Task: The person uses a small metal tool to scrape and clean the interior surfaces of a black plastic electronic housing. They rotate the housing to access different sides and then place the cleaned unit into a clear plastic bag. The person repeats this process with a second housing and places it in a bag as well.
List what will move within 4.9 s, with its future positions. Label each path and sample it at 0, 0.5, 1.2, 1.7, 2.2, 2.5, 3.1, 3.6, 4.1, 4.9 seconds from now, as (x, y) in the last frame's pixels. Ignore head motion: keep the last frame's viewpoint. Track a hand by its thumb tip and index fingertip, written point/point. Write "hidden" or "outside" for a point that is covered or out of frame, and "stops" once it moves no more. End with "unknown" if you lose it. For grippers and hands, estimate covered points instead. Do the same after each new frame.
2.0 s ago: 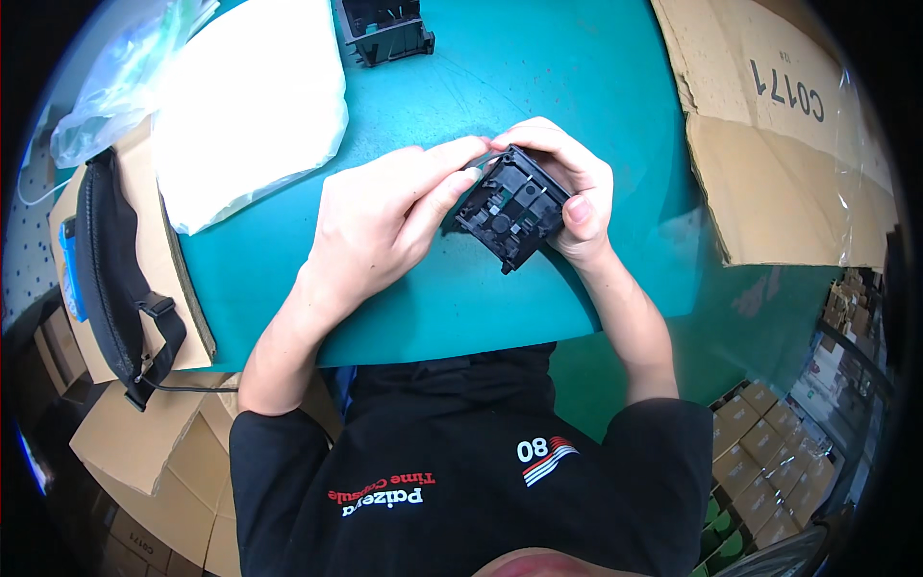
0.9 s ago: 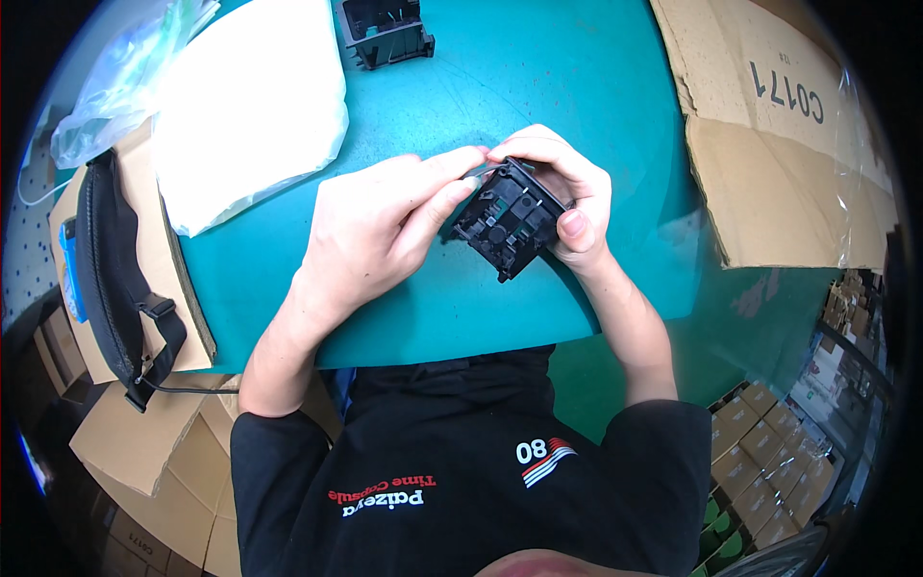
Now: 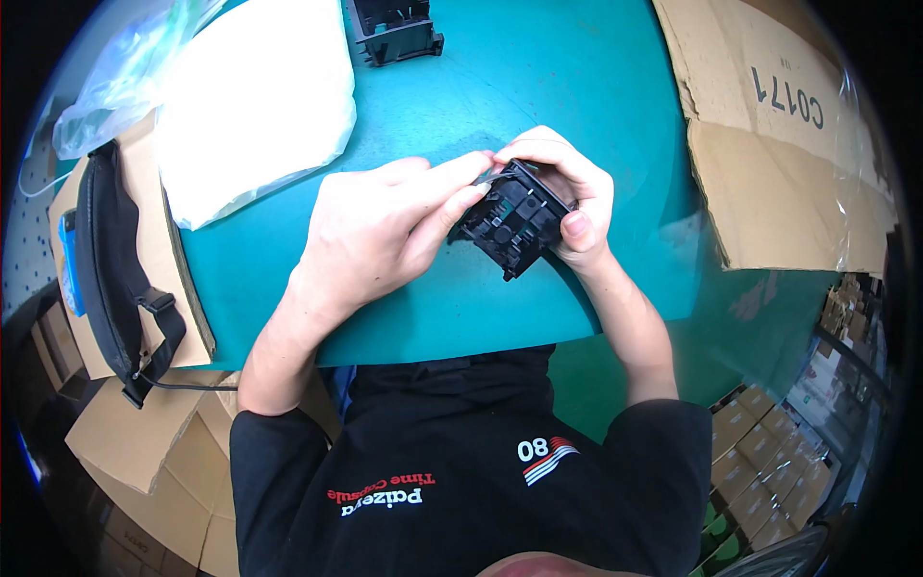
black plastic housing: (512, 218) (535, 206) (524, 189) (517, 191) (512, 187) (537, 183) (547, 173) (539, 179) (537, 181) (536, 188)
red-handled metal scraping knife: (483, 179) (475, 176) (479, 192) (478, 198) (465, 200) (464, 180) (489, 197) (493, 206) stops
left hand: (458, 191)/(481, 156) (460, 184)/(476, 151) (459, 204)/(462, 182) (462, 210)/(460, 192) (454, 204)/(449, 189) (460, 191)/(472, 149) (471, 202)/(492, 158) (478, 212)/(489, 178) (485, 221)/(490, 185) (488, 219)/(486, 185)
right hand: (570, 224)/(499, 148) (562, 297)/(541, 143) (486, 277)/(533, 160) (478, 276)/(522, 165) (470, 253)/(499, 164) (499, 274)/(549, 153) (643, 122)/(531, 111) (621, 114)/(509, 119) (620, 113)/(510, 123) (617, 114)/(506, 129)

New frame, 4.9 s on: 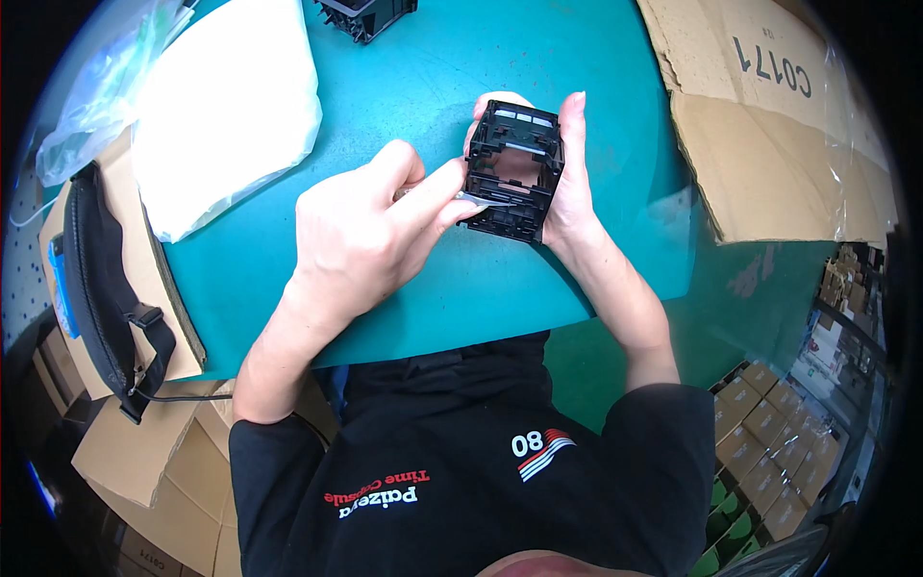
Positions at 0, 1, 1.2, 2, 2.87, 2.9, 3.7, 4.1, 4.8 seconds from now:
black plastic housing: (512, 170) (519, 164) (514, 167) (511, 168) (484, 164) (485, 164) (501, 214) (500, 209) (508, 215)
red-handled metal scraping knife: (463, 196) (471, 251) (466, 263) (459, 267) (370, 210) (372, 213) (421, 257) (408, 247) (402, 270)
left hand: (462, 206)/(456, 171) (484, 248)/(517, 190) (469, 241)/(512, 202) (472, 237)/(504, 201) (460, 231)/(421, 110) (459, 233)/(416, 110) (432, 244)/(468, 199) (442, 242)/(461, 183) (462, 275)/(464, 197)
right hand: (591, 87)/(476, 112) (596, 89)/(478, 109) (591, 89)/(475, 108) (591, 92)/(473, 110) (493, 245)/(525, 82) (481, 241)/(515, 90) (480, 251)/(528, 144) (482, 231)/(527, 141) (487, 236)/(533, 141)

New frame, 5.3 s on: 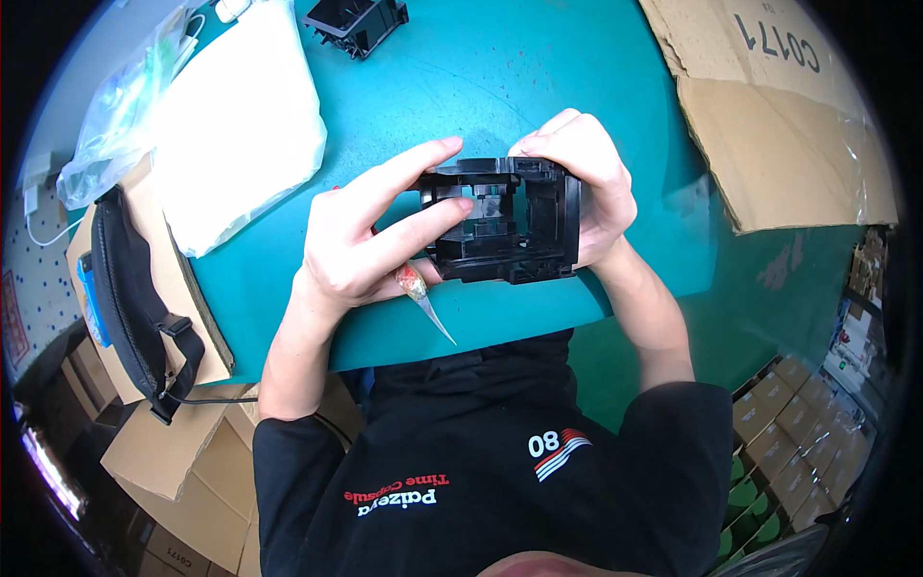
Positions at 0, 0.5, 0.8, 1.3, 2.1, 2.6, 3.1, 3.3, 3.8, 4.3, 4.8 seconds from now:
black plastic housing: (502, 219) (493, 199) (415, 120) (386, 93) (369, 54) stops
black plastic housing: hidden hidden outside outside outside (519, 34) (490, 138) stops
red-handled metal scraping knife: (411, 281) (390, 273) (371, 188) (392, 140) (389, 103) (396, 165) (431, 172) (435, 174) (436, 179) (439, 183) (443, 181)
left hand: (457, 254)/(458, 197) (462, 251)/(429, 197) (412, 168)/(376, 133) (383, 126)/(364, 104) (385, 98)/(368, 64) (404, 136)/(381, 147) (436, 181)/(423, 148) (431, 186)/(424, 159) (426, 187)/(421, 166) (435, 190)/(414, 193) (434, 189)/(421, 181)
right hand: (486, 246)/(524, 147) (486, 235)/(520, 123) (507, 115)/(521, 64) (377, 39)/(338, 24) outside (523, 42)/outside (475, 185)/(484, 85) (458, 190)/(477, 101) stops

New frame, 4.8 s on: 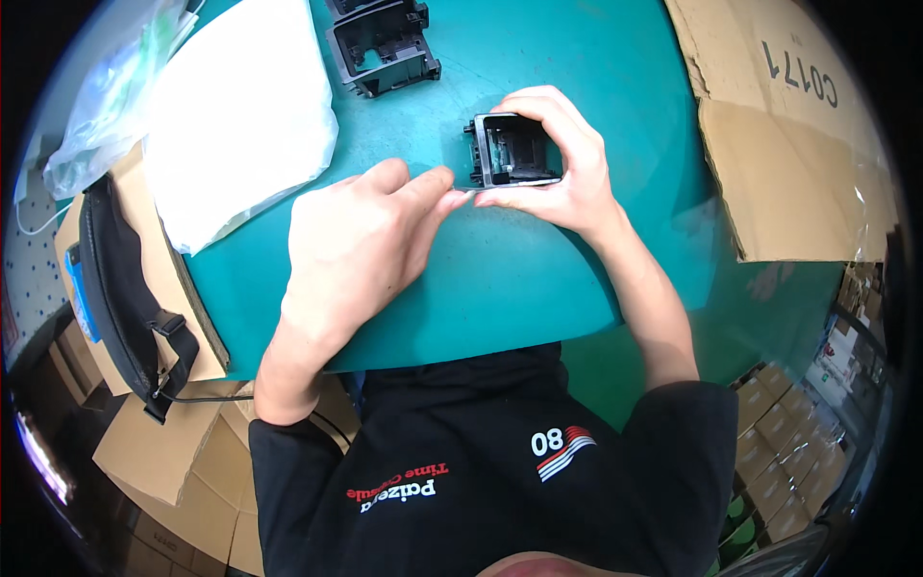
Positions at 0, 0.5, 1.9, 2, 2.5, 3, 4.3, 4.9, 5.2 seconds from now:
black plastic housing: (513, 150) (514, 150) (511, 147) (513, 151) (504, 167) (506, 211) (514, 224) (532, 206) (524, 197)
red-handled metal scraping knife: (460, 190) (459, 185) (439, 119) (446, 149) (429, 131) (463, 164) (478, 179) (474, 187) (474, 192)
left hand: (450, 199)/(436, 188) (447, 192)/(438, 178) (433, 128)/(422, 123) (427, 153)/(416, 148) (424, 138)/(421, 138) (441, 168)/(444, 185) (455, 192)/(463, 174) (453, 202)/(459, 176) (438, 210)/(434, 199)
right hand: (473, 199)/(498, 113) (473, 197)/(498, 115) (471, 193)/(499, 116) (472, 196)/(501, 118) (491, 208)/(488, 115) (575, 253)/(492, 126) (587, 271)/(488, 140) (594, 303)/(524, 138) (530, 301)/(531, 154)

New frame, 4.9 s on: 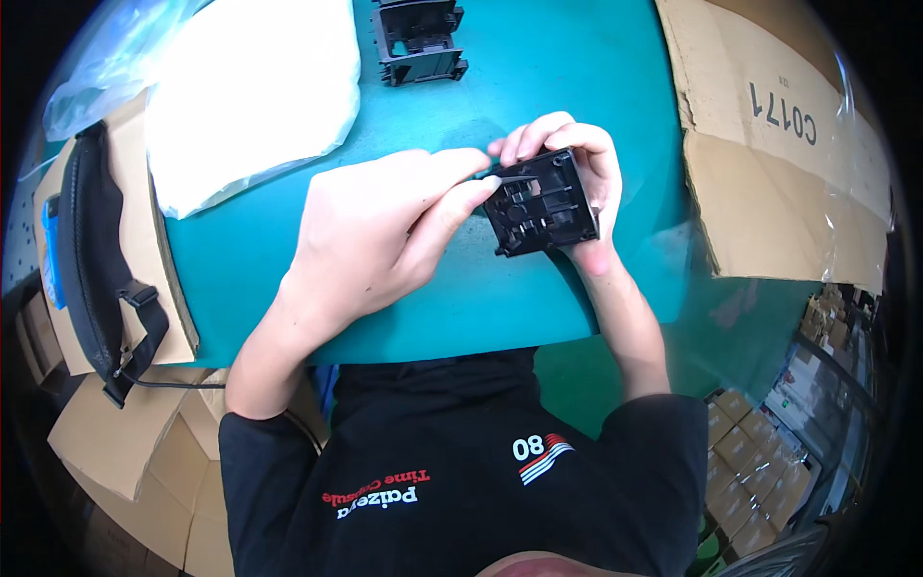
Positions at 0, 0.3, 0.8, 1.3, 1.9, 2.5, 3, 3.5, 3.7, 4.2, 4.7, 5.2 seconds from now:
black plastic housing: (539, 203) (531, 195) (522, 198) (519, 200) (528, 196) (547, 164) (534, 168) (529, 170) (523, 172) (529, 167) (479, 132) (435, 38)
red-handled metal scraping knife: (490, 179) (489, 184) (485, 196) (481, 201) (431, 196) (490, 197) (489, 196) (489, 198) (488, 197) (493, 193) (388, 164) (393, 136)
left hand: (469, 190)/(477, 167) (452, 197)/(450, 186) (457, 205)/(448, 201) (464, 214)/(452, 206) (460, 200)/(448, 183) (488, 212)/(498, 166) (487, 211)/(496, 168) (490, 210)/(489, 172) (491, 206)/(481, 176) (495, 202)/(488, 168) (441, 162)/(432, 99) (389, 139)/(378, 127)
right hand: (593, 296)/(541, 140) (528, 295)/(548, 154) (511, 289)/(532, 160) (502, 286)/(517, 166) (490, 263)/(507, 172) (630, 125)/(525, 105) (611, 120)/(503, 113) (604, 117)/(492, 119) (597, 114)/(484, 123) (607, 114)/(499, 106) (433, 186)/(450, 100) (402, 82)/(410, 4)

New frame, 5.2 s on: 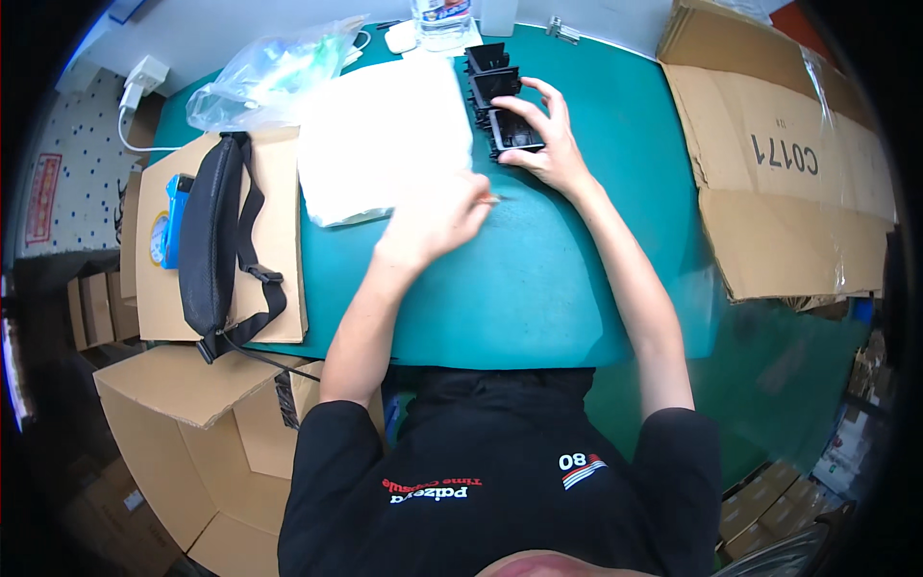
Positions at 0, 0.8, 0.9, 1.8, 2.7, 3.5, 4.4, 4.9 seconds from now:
small clear plastic bag: hidden hidden hidden hidden (526, 176) (505, 185) (508, 199) (567, 161)
left hand: (485, 199)/(477, 190) (411, 139)/(406, 133) (421, 142)/(417, 138) (428, 148)/(417, 147) (513, 170)/(503, 163) (531, 179)/(515, 192) (480, 194)/(478, 166) (516, 178)/(509, 150)
right hand: (493, 160)/(498, 104) (538, 487)/(533, 500) (548, 491)/(541, 512) (569, 150)/(555, 149) (555, 155)/(544, 168) (501, 206)/(510, 197) (534, 188)/(537, 185) (602, 153)/(593, 134)

